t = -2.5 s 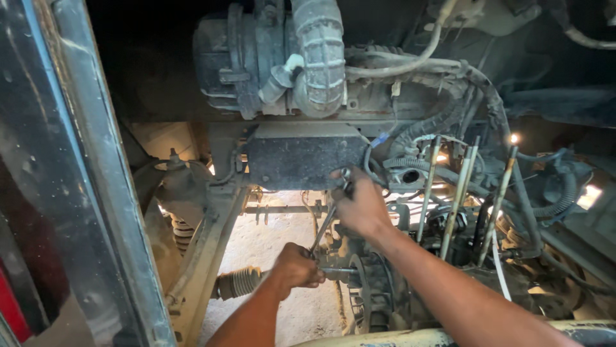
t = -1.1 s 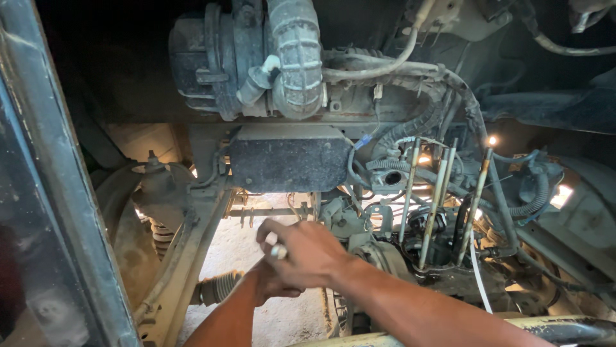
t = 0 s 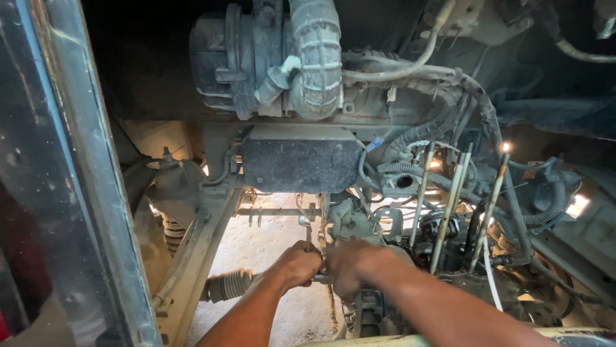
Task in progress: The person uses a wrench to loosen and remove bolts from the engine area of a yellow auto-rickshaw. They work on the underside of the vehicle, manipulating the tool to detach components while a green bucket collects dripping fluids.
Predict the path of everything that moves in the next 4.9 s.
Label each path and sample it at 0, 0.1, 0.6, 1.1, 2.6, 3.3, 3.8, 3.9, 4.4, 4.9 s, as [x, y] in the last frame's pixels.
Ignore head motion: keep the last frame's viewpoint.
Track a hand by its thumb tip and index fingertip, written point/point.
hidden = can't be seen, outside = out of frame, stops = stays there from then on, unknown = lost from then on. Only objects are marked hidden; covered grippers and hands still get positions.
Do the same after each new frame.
steel ring wrench: [308, 234] [308, 234] [314, 237] [314, 239] [308, 264] [311, 232] [319, 243] [319, 247] [322, 245] [325, 251]
short steel tool bit: [321, 278] [320, 278] hidden hidden [325, 278] [284, 330] [284, 330] [284, 330] [284, 330] hidden
left hand: [318, 257]/[322, 263] [316, 260]/[320, 257] [318, 259]/[310, 251] [326, 245]/[327, 248] [309, 251]/[309, 262] [310, 223]/[310, 230] [288, 308]/[270, 308] [279, 320]/[265, 314] outside outside/[239, 346]
right hand: [344, 298]/[339, 278] [339, 289]/[338, 277] [328, 282]/[332, 273] [334, 279]/[335, 276] [331, 282]/[329, 267] [304, 242]/[309, 226] [312, 250]/[317, 245] [314, 253]/[318, 248] [314, 253]/[320, 253] [320, 256]/[323, 256]

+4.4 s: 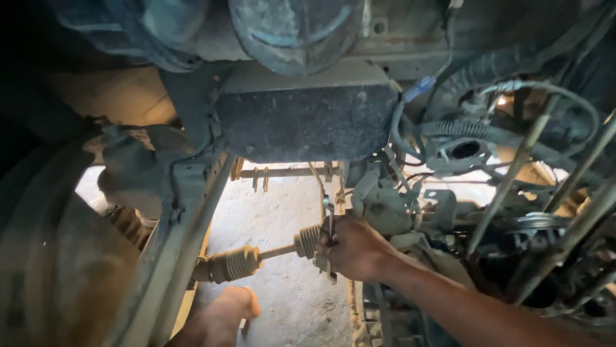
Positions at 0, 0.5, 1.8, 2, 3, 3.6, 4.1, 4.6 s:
steel ring wrench: [330, 238] [333, 247] [322, 232] [326, 217] [360, 198] [353, 214] [316, 247] [278, 332]
short steel tool bit: [245, 328] hidden [299, 302] [308, 286] [353, 291] [350, 286] [335, 293] hidden
left hand: [239, 334]/[230, 328] [252, 315]/[250, 312] [287, 301]/[287, 302] [299, 293]/[298, 293] [332, 292]/[332, 275] [324, 279]/[332, 268] [305, 299]/[337, 270] [310, 267]/[316, 263]
right hand: [319, 249]/[327, 249] [327, 255]/[331, 254] [315, 242]/[320, 236] [326, 217]/[323, 205] [354, 192]/[356, 180] [348, 200]/[352, 183] [311, 241]/[321, 223] outside/[275, 326]

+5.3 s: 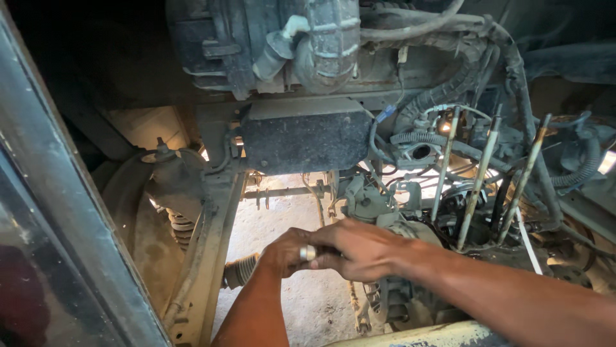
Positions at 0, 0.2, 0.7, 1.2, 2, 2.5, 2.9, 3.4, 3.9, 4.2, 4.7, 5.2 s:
steel ring wrench: [309, 254] [321, 230] [332, 209] [329, 215] [355, 244] [343, 231] [323, 224] [322, 225] [325, 226] [337, 231] [336, 237] [329, 227]
left hand: [321, 251]/[322, 251] [324, 257]/[331, 253] [336, 252]/[339, 257] [342, 269]/[342, 269] [337, 273]/[338, 277] [340, 272]/[345, 262] [333, 272]/[340, 267] [333, 269]/[335, 274] [335, 271]/[338, 275] [335, 271]/[339, 276] [336, 266]/[336, 275] [337, 264]/[338, 270]
right hand: [312, 264]/[309, 257] [314, 232]/[322, 245] [327, 217]/[331, 209] [320, 208]/[329, 211] [350, 263]/[355, 259] [333, 253]/[343, 248] [329, 232]/[332, 199] [313, 222]/[325, 207] [324, 232]/[323, 213] [330, 228]/[337, 213] [338, 250]/[330, 247] [323, 222]/[330, 221]

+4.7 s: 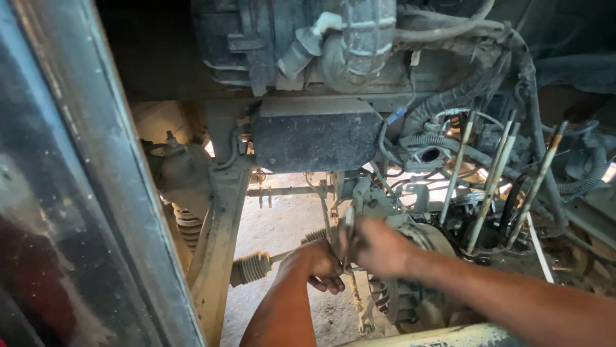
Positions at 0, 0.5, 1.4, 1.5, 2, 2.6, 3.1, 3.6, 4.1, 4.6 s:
steel ring wrench: [347, 239] [335, 228] [350, 241] [353, 232] [336, 223] [354, 239] [339, 223] [361, 261] [339, 221] [334, 229]
right hand: [349, 252]/[341, 248] [329, 223]/[335, 222] [349, 251]/[355, 254] [348, 234]/[352, 227] [336, 226]/[341, 215] [349, 248]/[352, 250] [340, 233]/[344, 218] [357, 269]/[357, 264] [334, 227]/[341, 206] [337, 237]/[348, 229]

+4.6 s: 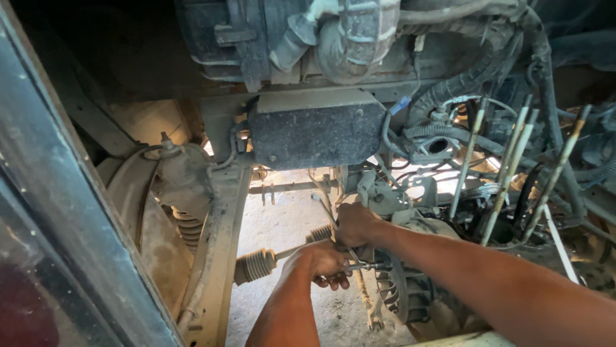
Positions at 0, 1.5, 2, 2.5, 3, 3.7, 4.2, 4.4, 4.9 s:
steel ring wrench: [336, 229] [353, 222] [355, 217] stops
right hand: [340, 237]/[350, 228] [353, 227]/[356, 210] [357, 225]/[359, 203] [358, 223]/[356, 205] [356, 224]/[356, 204] [361, 227]/[356, 208] [361, 225]/[357, 204] [359, 227]/[361, 204] [360, 227]/[355, 208]

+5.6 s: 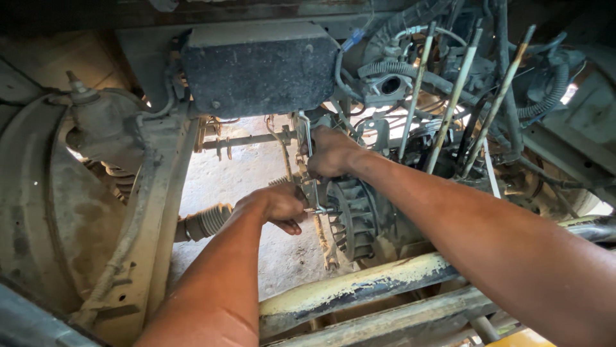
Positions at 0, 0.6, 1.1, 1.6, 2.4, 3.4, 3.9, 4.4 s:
steel ring wrench: [311, 163] [310, 163] [309, 165] [311, 188] [312, 198] [325, 199] [321, 209] [293, 222]
short steel tool bit: [321, 211] [309, 212] [316, 213] [325, 240] [329, 254] [325, 247] [323, 252] hidden
left hand: [309, 214]/[304, 211] [308, 206]/[304, 204] [301, 214]/[302, 220] [304, 240]/[306, 243] [313, 260]/[309, 263] [312, 256]/[338, 240] [310, 262]/[307, 238] [312, 254]/[320, 239]
right hand: [311, 171]/[310, 151] [311, 172]/[313, 149] [311, 175]/[307, 153] [305, 189]/[309, 173] [306, 199]/[309, 186] [319, 202]/[324, 189] [314, 212]/[319, 198] [308, 239]/[306, 239]

